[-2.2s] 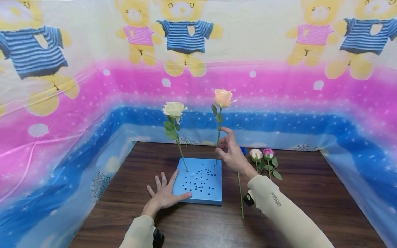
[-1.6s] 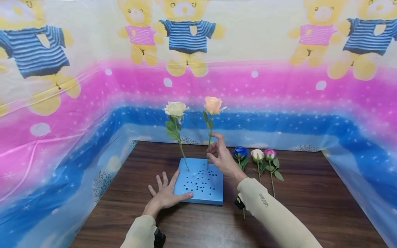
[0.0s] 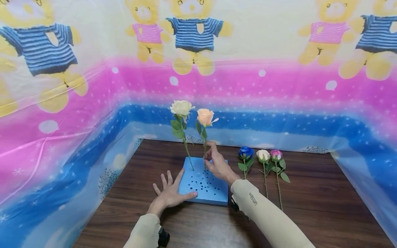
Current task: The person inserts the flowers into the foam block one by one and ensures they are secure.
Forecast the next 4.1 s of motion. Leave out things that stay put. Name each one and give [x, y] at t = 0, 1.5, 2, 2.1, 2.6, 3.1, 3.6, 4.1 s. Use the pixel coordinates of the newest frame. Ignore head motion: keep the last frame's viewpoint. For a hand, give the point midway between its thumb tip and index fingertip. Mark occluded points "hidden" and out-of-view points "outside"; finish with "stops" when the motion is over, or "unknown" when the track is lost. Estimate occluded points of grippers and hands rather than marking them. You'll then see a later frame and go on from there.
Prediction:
right hand: [200, 151] [205, 146] [211, 137] [213, 134] [230, 126] [248, 125] [264, 127] [277, 136]

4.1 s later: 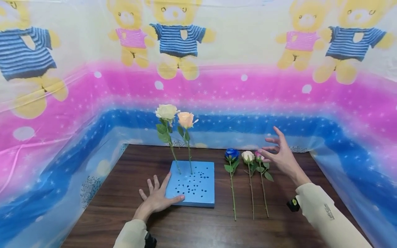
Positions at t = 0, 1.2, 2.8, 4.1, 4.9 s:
deep pink rose: [262, 181] [262, 181] [270, 178] [274, 170] [275, 146]
right hand: [259, 137] [257, 177] [256, 179] [260, 170] [260, 151]

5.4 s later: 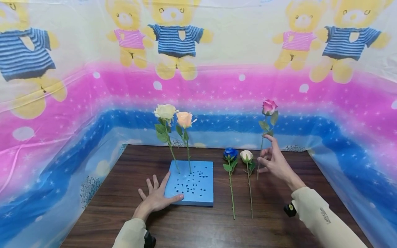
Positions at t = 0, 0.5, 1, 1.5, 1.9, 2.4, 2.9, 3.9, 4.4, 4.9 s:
deep pink rose: [264, 135] [257, 130] [247, 127] [240, 126] [232, 126] [222, 127] [216, 130] [212, 135] [208, 136] [204, 138]
right hand: [253, 145] [246, 143] [237, 140] [230, 138] [223, 138] [213, 138] [208, 141] [203, 145] [200, 147] [198, 150]

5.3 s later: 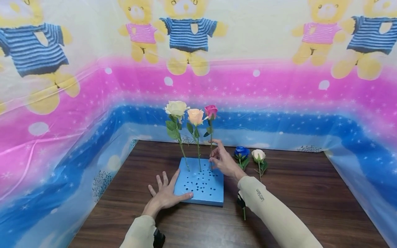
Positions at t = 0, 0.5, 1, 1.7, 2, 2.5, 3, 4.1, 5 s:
right hand: [206, 148] [205, 149] [208, 148] [226, 144] [237, 142] [254, 142] [265, 149] [262, 175] [254, 182]

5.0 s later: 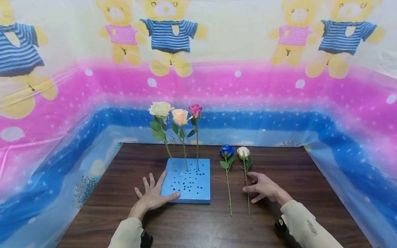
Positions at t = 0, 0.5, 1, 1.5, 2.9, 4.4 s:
pale blush rose: [246, 178] [246, 178] [247, 176] [249, 171] [251, 138] [222, 125]
right hand: [239, 178] [239, 179] [239, 178] [242, 173] [244, 143] [218, 135]

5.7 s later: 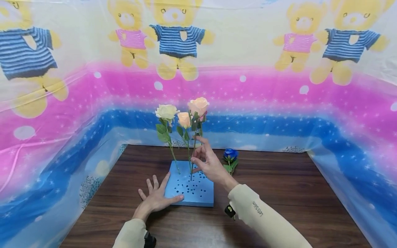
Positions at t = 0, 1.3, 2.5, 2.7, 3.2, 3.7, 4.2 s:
pale blush rose: [195, 135] [178, 147] [171, 152] [170, 152] stops
right hand: [190, 147] [173, 156] [167, 161] [167, 161] [165, 164] [167, 166] [174, 163]

